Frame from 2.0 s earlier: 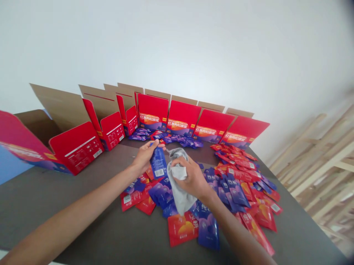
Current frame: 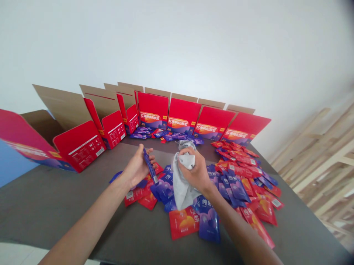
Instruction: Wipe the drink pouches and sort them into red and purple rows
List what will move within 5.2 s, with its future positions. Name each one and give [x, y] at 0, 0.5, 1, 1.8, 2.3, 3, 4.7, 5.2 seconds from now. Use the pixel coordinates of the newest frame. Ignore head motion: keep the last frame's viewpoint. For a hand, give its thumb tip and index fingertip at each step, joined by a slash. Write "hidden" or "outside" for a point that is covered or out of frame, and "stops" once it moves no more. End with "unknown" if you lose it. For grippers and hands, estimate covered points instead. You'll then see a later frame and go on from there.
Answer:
light gray cloth: [183, 177] [172, 203] [179, 197] [180, 180] [187, 177] [189, 175] [188, 173] [183, 184]
purple drink pouch: [150, 166] hidden hidden [154, 176] [137, 172] stops
left hand: [142, 142]/[152, 150] [165, 157]/[166, 160] [167, 164]/[170, 159] [148, 154]/[154, 151] [134, 157]/[134, 154] [140, 143]/[138, 138] [177, 171]/[180, 166] [175, 167]/[177, 164]
right hand: [180, 163]/[179, 159] [164, 191]/[156, 185] [168, 181]/[163, 175] [177, 167]/[173, 163] [186, 161]/[182, 156] [190, 159]/[186, 155] [190, 155]/[188, 152] [179, 171]/[173, 168]

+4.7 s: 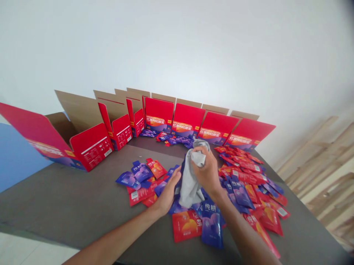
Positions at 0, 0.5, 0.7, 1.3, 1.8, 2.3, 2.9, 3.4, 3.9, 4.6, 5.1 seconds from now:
light gray cloth: [192, 175] [187, 186] [183, 198] [203, 169] [213, 164] [221, 161] [223, 159] [226, 159] [223, 163] [183, 194] [184, 205]
purple drink pouch: [180, 179] [176, 182] [174, 159] [181, 175] [180, 186] [179, 190] stops
red drink pouch: hidden hidden hidden hidden [165, 137] [167, 144] [165, 144] [163, 142] [160, 139] [165, 148] [172, 159]
left hand: [181, 173]/[184, 169] [180, 170]/[181, 167] [173, 165]/[174, 166] [177, 167]/[181, 163] [181, 188]/[182, 175] [172, 155]/[172, 149] [166, 148]/[162, 143] unknown
right hand: [194, 159]/[192, 155] [184, 173]/[177, 170] [175, 181]/[169, 177] [205, 155]/[203, 150] [216, 149]/[215, 145] [226, 145]/[226, 142] [228, 144]/[228, 142] [231, 144]/[231, 141] [229, 145]/[228, 142] [175, 174]/[171, 168] [173, 181]/[169, 176]

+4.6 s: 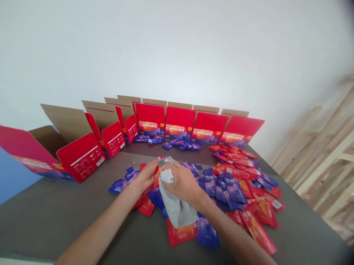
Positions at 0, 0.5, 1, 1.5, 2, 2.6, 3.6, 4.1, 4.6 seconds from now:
light gray cloth: [175, 197] [179, 208] [179, 188] [181, 182] [177, 200] [184, 183] [212, 159] [215, 158] [202, 161]
red drink pouch: [158, 153] [163, 163] [169, 171] [172, 175] [166, 162] [169, 170] [178, 200] stops
right hand: [167, 177]/[162, 172] [167, 185]/[162, 180] [177, 166]/[174, 162] [180, 165]/[177, 162] [169, 183]/[163, 177] [184, 162]/[180, 158] [216, 143]/[215, 141] [218, 143]/[217, 140] [201, 151]/[200, 146]

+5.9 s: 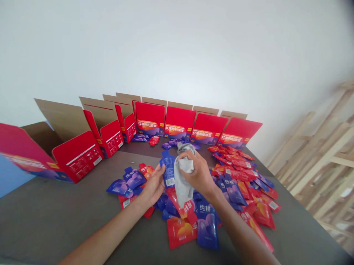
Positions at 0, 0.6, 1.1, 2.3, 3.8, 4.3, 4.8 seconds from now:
light gray cloth: [183, 177] [180, 190] [213, 159] [227, 157] [192, 185] [175, 194] [184, 191]
purple drink pouch: [169, 170] [166, 164] hidden [206, 191] stops
red drink pouch: [154, 141] [154, 141] [154, 141] [155, 140] [176, 178] hidden hidden
right hand: [182, 166]/[179, 162] [175, 175]/[170, 172] [215, 145]/[215, 140] [230, 142]/[230, 139] [187, 160]/[184, 156] [168, 177]/[165, 173] [176, 170]/[172, 166]

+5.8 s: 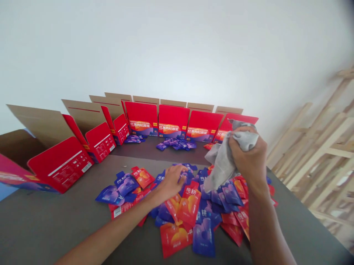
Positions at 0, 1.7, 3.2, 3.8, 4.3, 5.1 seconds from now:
light gray cloth: [224, 160] [189, 170] [212, 159] [221, 158] stops
purple drink pouch: hidden [178, 152] [182, 165] [182, 170] stops
left hand: [184, 176]/[188, 172] [179, 153]/[185, 149] [178, 163]/[182, 164] [170, 159]/[167, 157] [165, 150]/[163, 146] [165, 146]/[162, 142]
right hand: [231, 137]/[232, 137] [185, 160]/[182, 156] [214, 145]/[212, 140] [224, 142]/[224, 139] stops

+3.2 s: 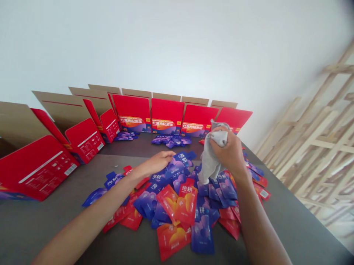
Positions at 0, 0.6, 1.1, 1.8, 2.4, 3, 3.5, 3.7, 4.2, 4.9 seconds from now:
light gray cloth: [210, 155] [219, 154] [219, 154] [220, 155] [188, 162] [190, 160] [198, 158] [187, 170] [192, 165] [204, 155]
purple drink pouch: hidden [160, 140] [160, 140] [162, 140] [175, 147] [185, 141] [184, 151] [178, 152] [180, 167] [176, 170]
left hand: [174, 161]/[178, 161] [165, 156]/[162, 154] [159, 147]/[157, 143] [159, 143]/[156, 139] [171, 147]/[179, 149] [182, 151]/[191, 144] [190, 155]/[186, 149] [188, 152]/[187, 149] [185, 161]/[189, 159] [166, 166]/[164, 160]
right hand: [212, 141]/[210, 136] [222, 137]/[222, 134] [223, 137]/[222, 134] [224, 136]/[222, 134] [188, 150]/[186, 146] [190, 148]/[189, 144] [197, 144]/[197, 141] [183, 158]/[179, 154] [189, 152]/[187, 147] [207, 141]/[207, 137]

